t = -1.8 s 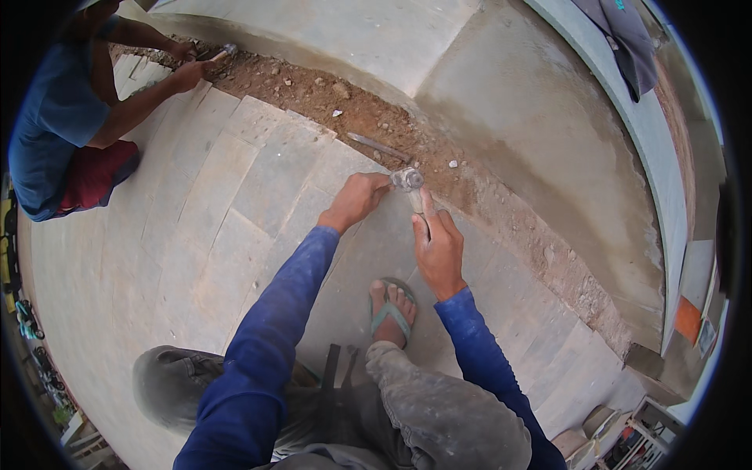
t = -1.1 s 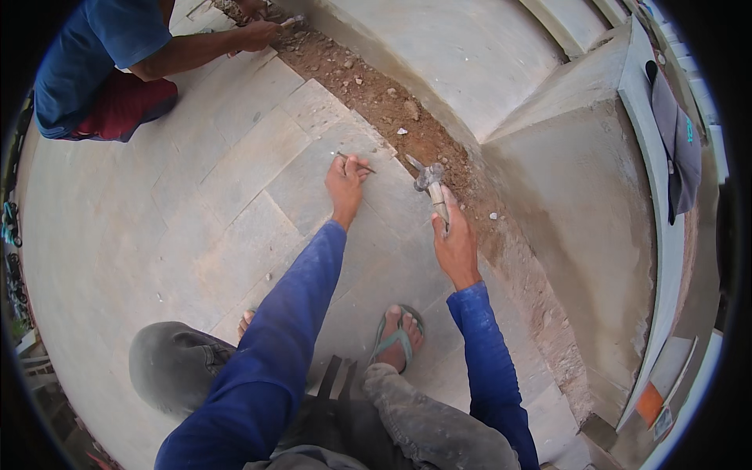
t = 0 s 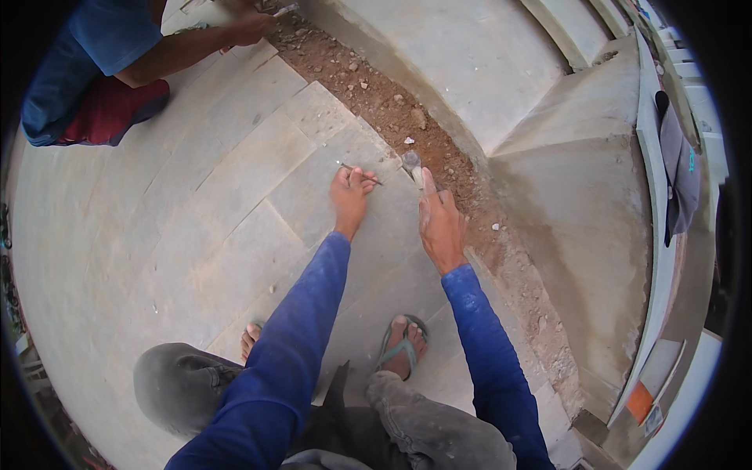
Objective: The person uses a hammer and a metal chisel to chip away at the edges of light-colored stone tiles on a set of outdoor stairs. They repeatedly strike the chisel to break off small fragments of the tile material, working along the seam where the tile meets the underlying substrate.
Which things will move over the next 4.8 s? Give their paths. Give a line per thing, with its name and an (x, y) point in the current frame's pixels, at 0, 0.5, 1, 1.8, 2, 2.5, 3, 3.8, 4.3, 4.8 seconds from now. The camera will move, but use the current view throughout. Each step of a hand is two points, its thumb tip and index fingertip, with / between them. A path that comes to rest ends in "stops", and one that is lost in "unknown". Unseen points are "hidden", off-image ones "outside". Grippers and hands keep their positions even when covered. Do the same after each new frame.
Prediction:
ball-peen hammer with wooden handle: (419, 180) (450, 201) (443, 184) (423, 166) (460, 196) (479, 275) (467, 270) (479, 307) (474, 306) (483, 306)
thin metal nail-like chisel: (360, 173) (382, 160) (404, 159) (403, 163) (403, 162) (379, 158) (374, 147) (424, 193) (425, 298) (425, 298)
thick pointed steel chisel: (410, 173) (410, 173) (410, 173) (410, 173) (410, 173) (410, 173) (410, 173) (410, 173) (416, 178) (439, 153)
left hand: (360, 168)/(365, 171) (378, 155)/(379, 155) (405, 164)/(405, 160) (403, 164)/(401, 162) (401, 158)/(401, 160) (377, 151)/(380, 154) (372, 140)/(371, 147) (424, 193)/(416, 190) (437, 212)/(443, 202) (452, 169)/(450, 160)
right hand: (425, 205)/(428, 173) (447, 222)/(458, 190) (441, 203)/(454, 168) (433, 190)/(435, 153) (453, 214)/(467, 182) (472, 281)/(487, 259) (459, 277)/(472, 258) (475, 308)/(479, 299) (471, 310)/(475, 300) (479, 309)/(489, 295)

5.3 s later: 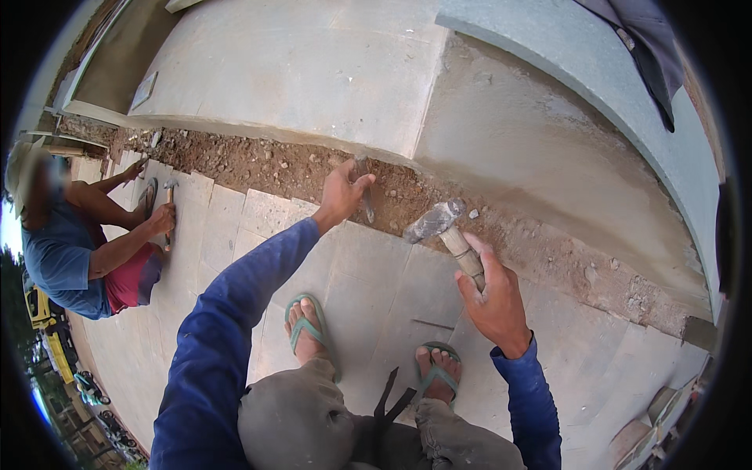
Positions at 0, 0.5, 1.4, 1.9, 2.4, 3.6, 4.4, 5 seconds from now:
ball-peen hammer with wooden handle: (465, 256) (396, 170) (352, 147) (340, 145) (340, 144) (362, 158) (325, 135) (355, 148)
thick pointed steel chisel: (362, 190) (360, 199) (366, 204) (366, 205) (367, 209) (375, 210) (364, 206) (365, 207)
left hand: (371, 180)/(364, 178) (362, 181)/(362, 188) (376, 192)/(372, 201) (376, 191)/(370, 202) (379, 195)/(372, 205) (382, 196)/(374, 205) (379, 193)/(370, 199) (379, 192)/(369, 200)
right hand: (464, 276)/(471, 235) (403, 186)/(394, 147) (363, 158)/(349, 139) (339, 149)/(325, 141) (335, 145)/(322, 139) (343, 151)/(335, 150) (316, 136)/(307, 131) (341, 149)/(325, 143)

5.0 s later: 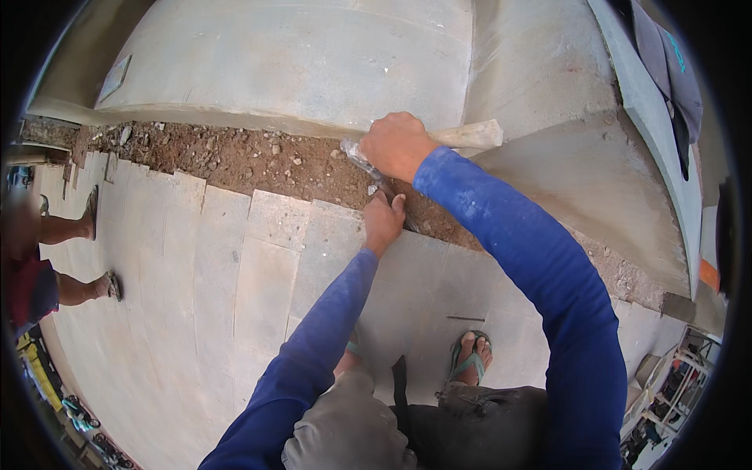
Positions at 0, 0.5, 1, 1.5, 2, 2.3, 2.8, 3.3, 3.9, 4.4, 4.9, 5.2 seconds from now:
ball-peen hammer with wooden handle: (394, 147) (411, 155) (534, 257) (526, 283) (533, 293) (533, 298) (537, 320) (528, 327) (524, 310) (517, 298) (492, 292) (516, 296)
thin metal nail-like chisel: (465, 318) (465, 318) (465, 318) (465, 318) (465, 318) (465, 318) (465, 318) (465, 318) (465, 316) (431, 299) (346, 276) (413, 284)
thick pointed steel chisel: (390, 207) (383, 202) (396, 208) (396, 209) (396, 206) (390, 184) (477, 215) stops
left hand: (401, 191)/(387, 198) (396, 198)/(387, 204) (396, 194)/(392, 201) (382, 172)/(389, 193) (377, 178)/(382, 202) (349, 157)/(362, 171) (444, 223)/(435, 219) (420, 239)/(416, 228) (459, 326)/(462, 311) (423, 304)/(419, 295) (354, 277)/(348, 274) (413, 276)/(411, 279)
right hand: (379, 147)/(356, 139) (424, 178)/(395, 149) (533, 274)/(536, 226) (523, 300)/(533, 259) (527, 310)/(541, 272) (526, 311)/(544, 280) (527, 331)/(541, 308) (521, 341)/(530, 321) (517, 324)/(521, 306) (511, 311)/(515, 290) (493, 308)/(492, 286) (509, 312)/(511, 290)

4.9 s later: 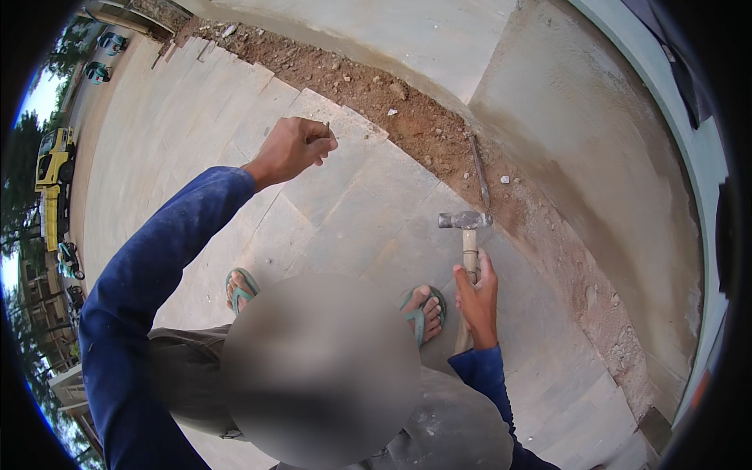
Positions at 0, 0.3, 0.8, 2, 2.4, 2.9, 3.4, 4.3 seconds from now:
ball-peen hammer with wooden handle: (470, 255) (494, 275) (474, 290) (457, 281) (399, 253) (352, 230) (356, 221) (343, 233)
thin metal nail-like chisel: (328, 132) (391, 194) (376, 202) (350, 183) (356, 189) hidden hidden hidden
left hand: (337, 146)/(336, 148) (397, 192)/(397, 200) (389, 202)/(385, 195) (355, 182)/(354, 183) (361, 188)/(362, 183) stops
right hand: (462, 269)/(474, 252) (478, 285)/(493, 269) (458, 298)/(475, 285) (438, 290)/(460, 272) (391, 266)/(403, 235) (369, 242)/(331, 214) (366, 239)/(329, 214) (360, 243)/(320, 219)

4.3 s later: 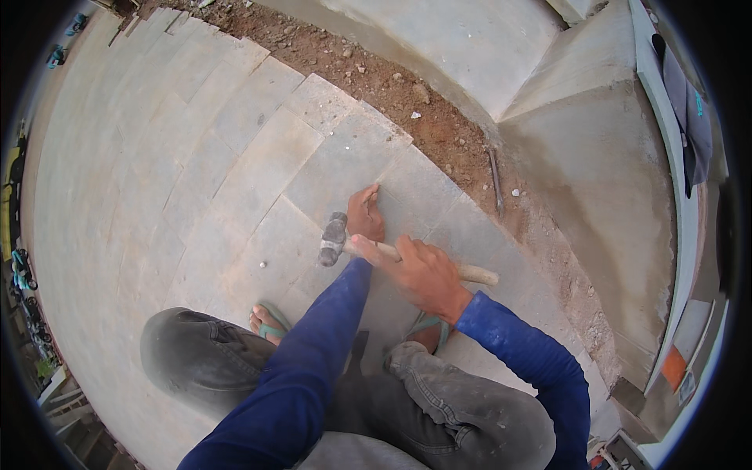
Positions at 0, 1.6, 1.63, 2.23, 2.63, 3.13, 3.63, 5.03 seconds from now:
ball-peen hammer with wooden handle: (383, 250) (391, 253) (395, 241) (397, 238) (402, 235) (450, 306) (467, 319) (440, 207)
thin metal nail-like chisel: hidden hidden hidden hidden hidden (352, 137) (422, 188) (414, 139)
left hand: (376, 195)/(376, 189) (374, 193)/(376, 186) (376, 193)/(377, 186) (372, 192)/(372, 186) (379, 192)/(377, 185) (357, 135)/(360, 140) (427, 188)/(421, 194) (401, 142)/(404, 139)
right hand: (397, 258)/(360, 236) (401, 256)/(369, 230) (401, 257)/(369, 231) (401, 253)/(371, 221) (401, 251)/(380, 218) (444, 313)/(457, 282) (461, 325)/(471, 311) (433, 221)/(451, 200)

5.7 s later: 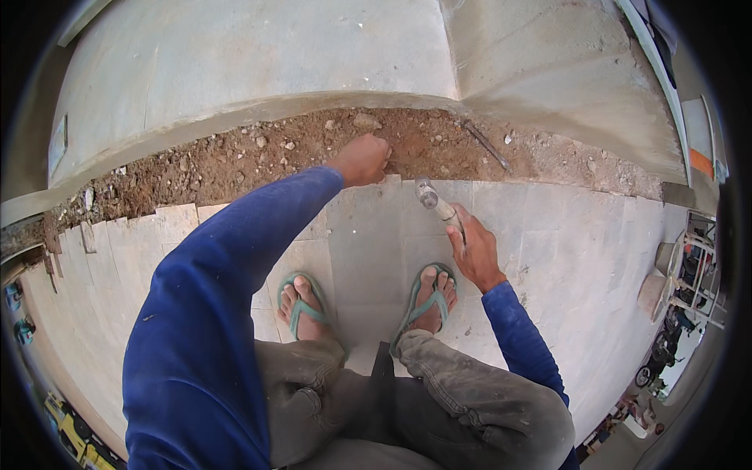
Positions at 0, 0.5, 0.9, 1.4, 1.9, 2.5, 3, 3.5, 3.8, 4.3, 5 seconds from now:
ball-peen hammer with wooden handle: (450, 216) (448, 207) (448, 206) (442, 210) (473, 249) (462, 244) (471, 248) (496, 257) (500, 266) (506, 268) (478, 259)
thin metal nail-like chisel: hidden hidden (382, 163) (383, 154) (427, 177) (429, 175) (435, 175) (441, 175) (445, 175) (476, 218) hidden
left hand: (379, 177)/(378, 166) (371, 173)/(367, 165) (367, 174)/(364, 168) (378, 167)/(370, 162) (426, 176)/(418, 177) (433, 173)/(419, 173) (431, 175)/(416, 174) (437, 166)/(431, 161) (459, 167)/(460, 158) (482, 216)/(478, 213) (399, 138)/(394, 138)
right hand: (449, 227)/(455, 203) (449, 219)/(453, 195) (447, 219)/(451, 197) (441, 222)/(447, 202) (471, 252)/(463, 252) (461, 250)/(457, 248) (468, 254)/(470, 249) (495, 260)/(487, 259) (502, 266)/(489, 267) (507, 269)/(494, 268) (473, 269)/(476, 263)

